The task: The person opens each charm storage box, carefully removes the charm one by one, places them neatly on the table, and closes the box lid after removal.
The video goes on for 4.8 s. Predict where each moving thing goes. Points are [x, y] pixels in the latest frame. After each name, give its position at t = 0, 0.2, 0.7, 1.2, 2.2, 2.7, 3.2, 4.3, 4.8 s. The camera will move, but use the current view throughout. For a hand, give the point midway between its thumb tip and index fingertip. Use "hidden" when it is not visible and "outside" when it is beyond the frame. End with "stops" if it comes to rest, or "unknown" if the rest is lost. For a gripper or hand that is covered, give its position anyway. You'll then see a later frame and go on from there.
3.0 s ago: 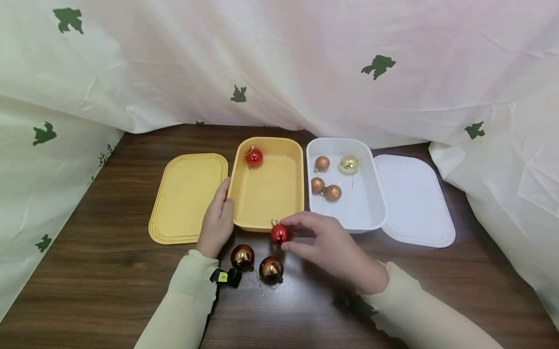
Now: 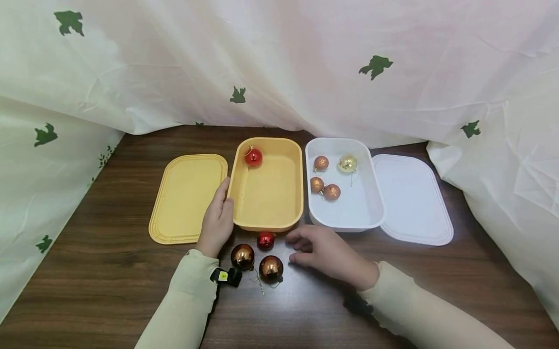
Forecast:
right hand: [292, 253] [293, 253] [294, 246] [290, 228] [276, 188] [268, 170] [260, 154] [255, 144] [255, 152]

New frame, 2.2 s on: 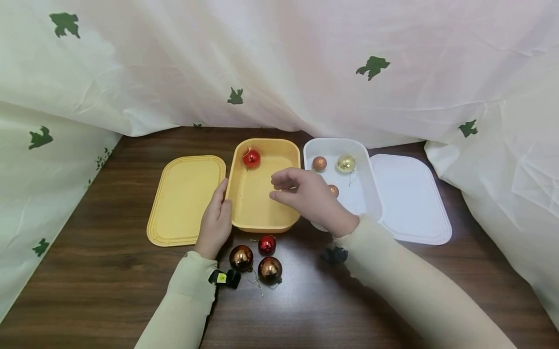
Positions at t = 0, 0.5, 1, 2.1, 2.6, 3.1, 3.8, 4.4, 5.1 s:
red bauble with gold pattern: [251, 158] [251, 158] [251, 158] [251, 158] [250, 159] [249, 159] [249, 149] [246, 147] [255, 176]
right hand: [274, 189] [265, 171] [257, 155] [253, 145] [253, 153] [250, 162] [252, 147] [250, 145] [261, 175]

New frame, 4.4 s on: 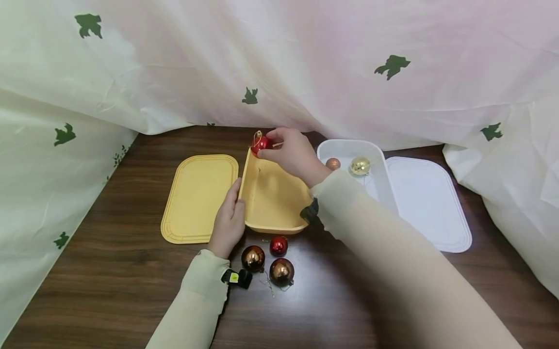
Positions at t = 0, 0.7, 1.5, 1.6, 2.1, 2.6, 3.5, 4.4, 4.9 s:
red bauble with gold pattern: [261, 146] [269, 176] [291, 210] [292, 216] [300, 239] [300, 248] [296, 249] [287, 249] [284, 247]
right hand: [265, 145] [274, 175] [298, 215] [301, 220] [307, 244] [307, 253] [303, 254] [294, 254] [295, 254]

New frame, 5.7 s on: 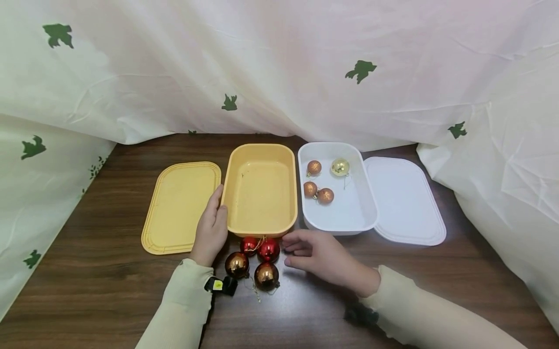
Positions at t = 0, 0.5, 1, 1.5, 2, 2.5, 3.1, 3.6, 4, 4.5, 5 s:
right hand: [286, 255] [305, 250] [329, 236] [351, 216] [365, 200] [377, 179] stops

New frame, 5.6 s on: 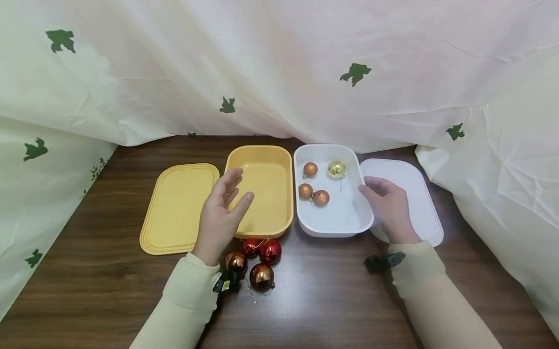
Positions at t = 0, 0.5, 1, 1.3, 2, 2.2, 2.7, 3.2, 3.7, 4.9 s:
copper glitter bauble: [321, 198] [321, 198] [321, 198] [321, 198] [321, 198] [321, 198] [321, 198] [323, 194] [329, 195] [336, 195]
left hand: [249, 181] [266, 177] [290, 175] [304, 172] [327, 177] [330, 180] [337, 183] [335, 181] [337, 188] [343, 191]

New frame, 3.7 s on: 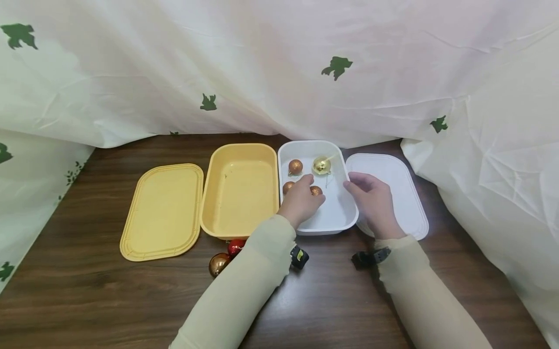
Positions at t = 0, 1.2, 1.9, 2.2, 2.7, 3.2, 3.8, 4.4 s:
copper glitter bauble: [315, 193] [322, 193] [326, 186] [325, 185] [323, 193] [311, 214] [300, 249] [290, 254]
left hand: [323, 186] [329, 188] [333, 180] [332, 180] [329, 190] [316, 215] [305, 252] [296, 258]

